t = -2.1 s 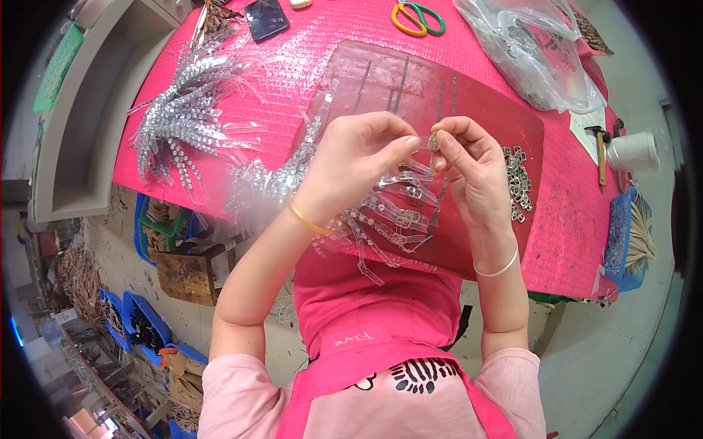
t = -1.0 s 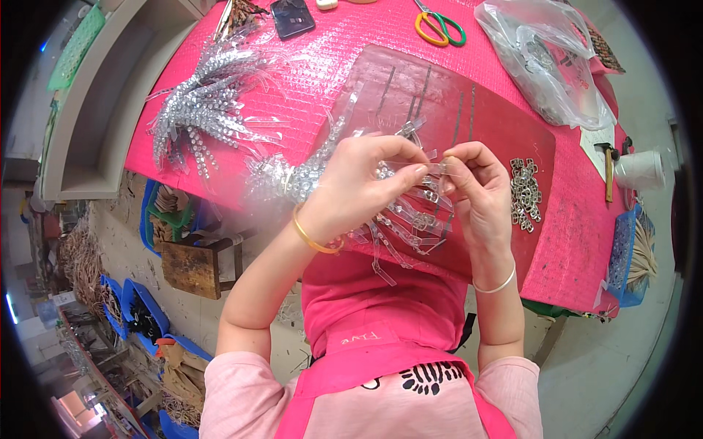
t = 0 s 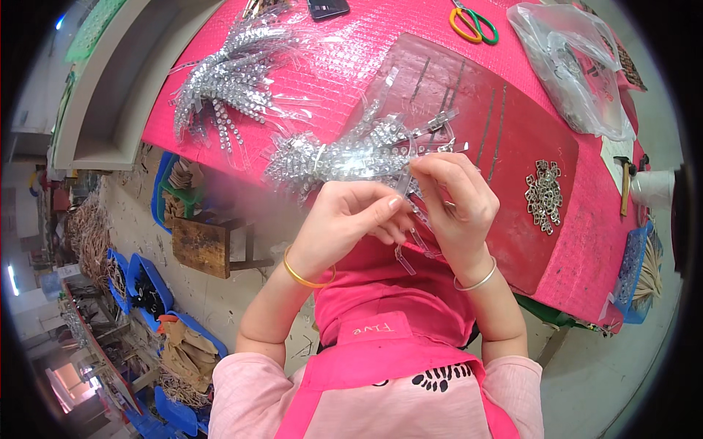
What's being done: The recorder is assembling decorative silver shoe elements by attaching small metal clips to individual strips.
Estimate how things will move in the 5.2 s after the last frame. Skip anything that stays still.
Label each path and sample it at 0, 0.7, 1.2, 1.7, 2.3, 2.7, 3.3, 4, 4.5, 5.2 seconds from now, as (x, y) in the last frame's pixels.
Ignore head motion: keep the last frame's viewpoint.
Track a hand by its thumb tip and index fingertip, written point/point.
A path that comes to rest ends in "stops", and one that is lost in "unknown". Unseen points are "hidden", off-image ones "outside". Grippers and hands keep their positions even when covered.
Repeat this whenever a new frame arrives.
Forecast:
bundle of clear rhinestone straps: (354, 160) (345, 159) (351, 159) (347, 160) (349, 164) (353, 164) (350, 160) (370, 167) (381, 168) (395, 179)
small metal buckle: (414, 161) (399, 177) (402, 185) (401, 186) (425, 160) (427, 150) (425, 175) hidden hidden hidden
left hand: (397, 197)/(408, 200) (390, 188)/(401, 183) (386, 195)/(398, 191) (391, 199)/(399, 191) (409, 172)/(412, 162) (412, 160)/(413, 149) (414, 181)/(421, 169) (373, 116)/(354, 111) (377, 109)/(373, 97) (454, 119)/(455, 120)
right hand: (423, 173)/(424, 163) (406, 186)/(408, 161) (416, 179)/(412, 171) (415, 194)/(414, 180) (438, 152)/(429, 153) (452, 149)/(444, 146) (437, 153)/(431, 158) (459, 201)/(463, 210) (459, 207)/(465, 217) (529, 185)/(534, 179)

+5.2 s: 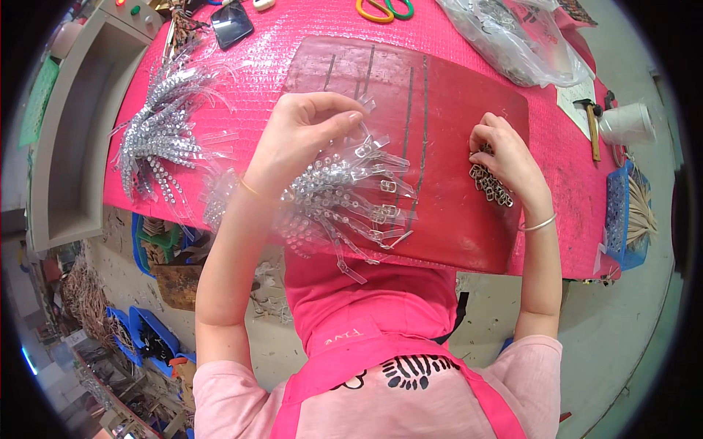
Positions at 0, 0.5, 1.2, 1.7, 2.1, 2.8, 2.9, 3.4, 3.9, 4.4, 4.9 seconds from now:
bundle of clear rhinestone straps: (310, 198) (306, 200) (287, 194) (283, 195) (276, 195) (273, 191) (271, 191) (268, 187) (265, 189) (263, 181) (258, 187)
small metal buckle: hidden (451, 164) (369, 131) (359, 135) (355, 140) (360, 148) (361, 148) (360, 159) (356, 162) (323, 173) (310, 178)
left hand: (356, 116)/(361, 116) (364, 134)/(369, 133) (357, 137)/(363, 136) (340, 143)/(348, 126) (339, 147)/(345, 125) (345, 151)/(350, 117) (346, 151)/(349, 115) (343, 171)/(353, 117) (340, 170)/(339, 161) (307, 180)/(312, 177) (298, 195)/(309, 185)
right hand: (476, 156)/(480, 148) (467, 153)/(470, 147) (379, 123)/(370, 117) (364, 132)/(358, 128) (362, 134)/(356, 130) (367, 139)/(360, 136) (366, 140)/(360, 136) (366, 158)/(364, 153) (358, 159)/(357, 152) (333, 176)/(326, 167) (311, 187)/(300, 170)

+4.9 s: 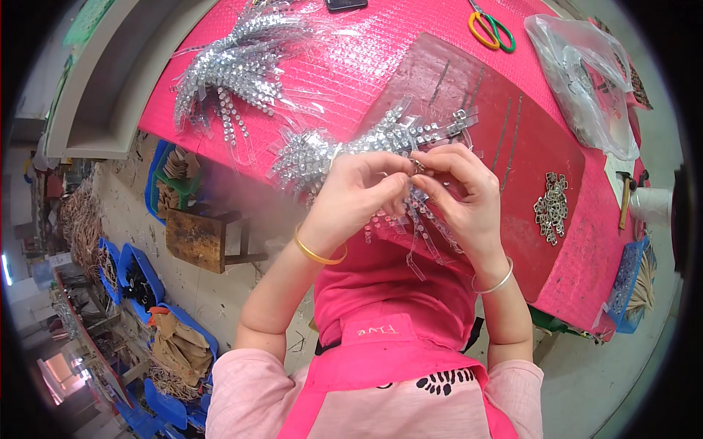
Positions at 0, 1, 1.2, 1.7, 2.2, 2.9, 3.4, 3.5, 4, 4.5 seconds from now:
bundle of clear rhinestone straps: (365, 156) (368, 155) (366, 156) (369, 166) (374, 166) (378, 166) (382, 167) (385, 163) (393, 160) (493, 190)
small metal buckle: (416, 166) (415, 163) (415, 164) (427, 149) (435, 134) (431, 143) (464, 158) (464, 158) hidden hidden
left hand: (409, 178)/(416, 172) (402, 180)/(412, 175) (401, 180)/(411, 177) (407, 154)/(414, 146) (421, 140)/(419, 128) (424, 150)/(426, 138) (364, 142)/(374, 100) (346, 156)/(350, 91) (342, 176)/(355, 127) (451, 190)/(469, 125)
right hand: (420, 174)/(418, 155) (424, 165)/(420, 158) (425, 166)/(421, 159) (437, 151)/(432, 151) (458, 132)/(448, 127) (445, 140)/(440, 156) (490, 140)/(485, 137) (494, 149)/(490, 143) (518, 210)/(514, 206) (388, 348)/(361, 306)

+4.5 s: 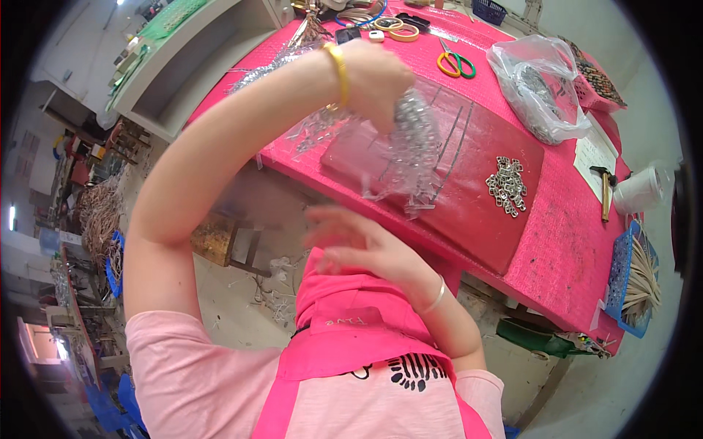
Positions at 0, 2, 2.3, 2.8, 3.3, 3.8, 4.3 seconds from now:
bundle of clear rhinestone straps: (409, 126) (241, 43) (237, 82) (230, 74) stops
bundle of clear rhinestone straps: (280, 63) (280, 63) (280, 63) (269, 51) outside (377, 149) (375, 137)
left hand: (377, 125)/(386, 90) (219, 63)/(219, 53) (223, 89)/(220, 91) (271, 57)/(267, 54) outside (351, 165)/(351, 131) (365, 171)/(378, 147)
right hand: (336, 248)/(319, 213) (266, 11)/(264, 14) (268, 35)/(273, 42) (317, 17)/(317, 27) (346, 33)/(338, 23) (495, 140)/(478, 134) (468, 195)/(463, 188)

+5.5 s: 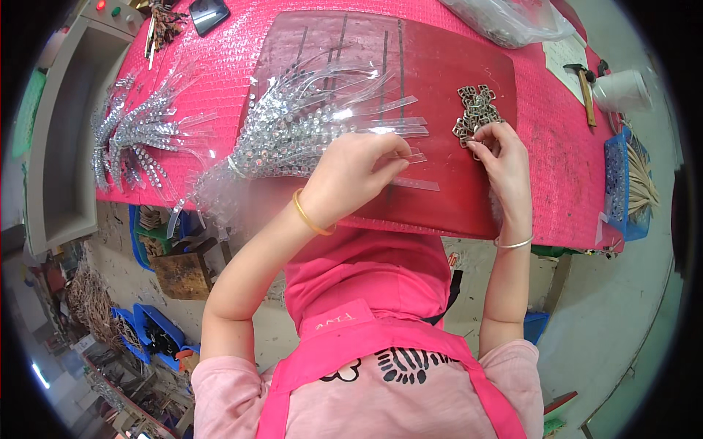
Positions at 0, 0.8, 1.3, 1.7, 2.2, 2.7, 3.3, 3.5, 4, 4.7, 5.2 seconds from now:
bundle of clear rhinestone straps: (291, 132) (290, 131) (286, 134) (286, 132) (284, 130) (280, 136) stops
small metal buckle: (466, 142) (442, 180) (417, 165) (404, 175) (386, 186) (357, 182) (352, 189) (352, 191) (352, 201) (357, 183) (357, 170)
left hand: (400, 164)/(401, 154) (405, 165)/(407, 161) (406, 167)/(409, 166) (390, 178)/(389, 177) (371, 187)/(374, 179) (346, 207)/(361, 192) (339, 199)/(352, 195) (337, 204)/(354, 203) (339, 210)/(347, 208) (338, 188)/(347, 179) (347, 182)/(347, 171)
right hand: (474, 145)/(480, 140) (448, 177)/(451, 172) (426, 162)/(418, 149) (410, 173)/(403, 162) (395, 184)/(391, 172) (368, 189)/(362, 170) (361, 198)/(353, 177) (363, 196)/(357, 182) (366, 207)/(359, 194) (371, 173)/(362, 175) (373, 174)/(376, 185)

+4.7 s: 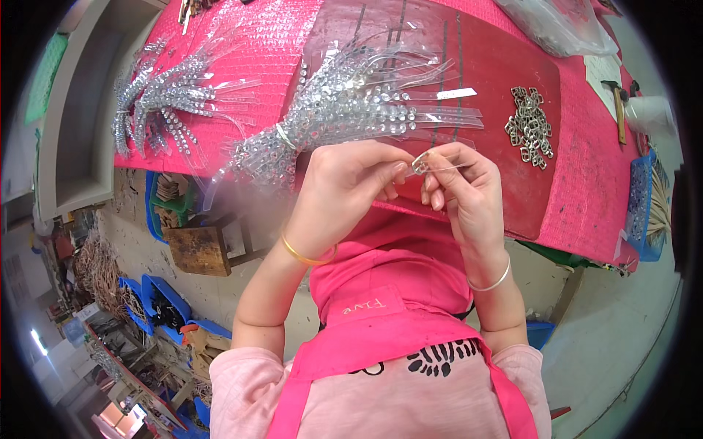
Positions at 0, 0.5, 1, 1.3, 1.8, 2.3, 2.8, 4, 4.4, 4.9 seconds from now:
bundle of clear rhinestone straps: (341, 106) (342, 106) (343, 104) (346, 105) (345, 107) (359, 105) (355, 109) (349, 111) (344, 112) (343, 115)
small metal buckle: hidden hidden hidden hidden hidden (510, 172) (505, 176) (444, 179) (429, 187) (432, 184)
left hand: (400, 169)/(408, 161) (406, 164)/(407, 153) (411, 176)/(416, 162) (393, 226)/(395, 215) (431, 204)/(442, 197) (470, 173)/(473, 163) (471, 174)/(474, 173) (428, 197)/(434, 194) (423, 191)/(430, 191) (418, 190)/(429, 198)
right hand: (435, 157)/(424, 159) (436, 159)/(437, 171) (441, 158)/(433, 166) (442, 183)/(442, 183) (496, 196)/(499, 194) (514, 181)/(519, 178) (508, 176)/(504, 166) (444, 187)/(448, 171) (434, 200)/(433, 178) (444, 191)/(441, 180)

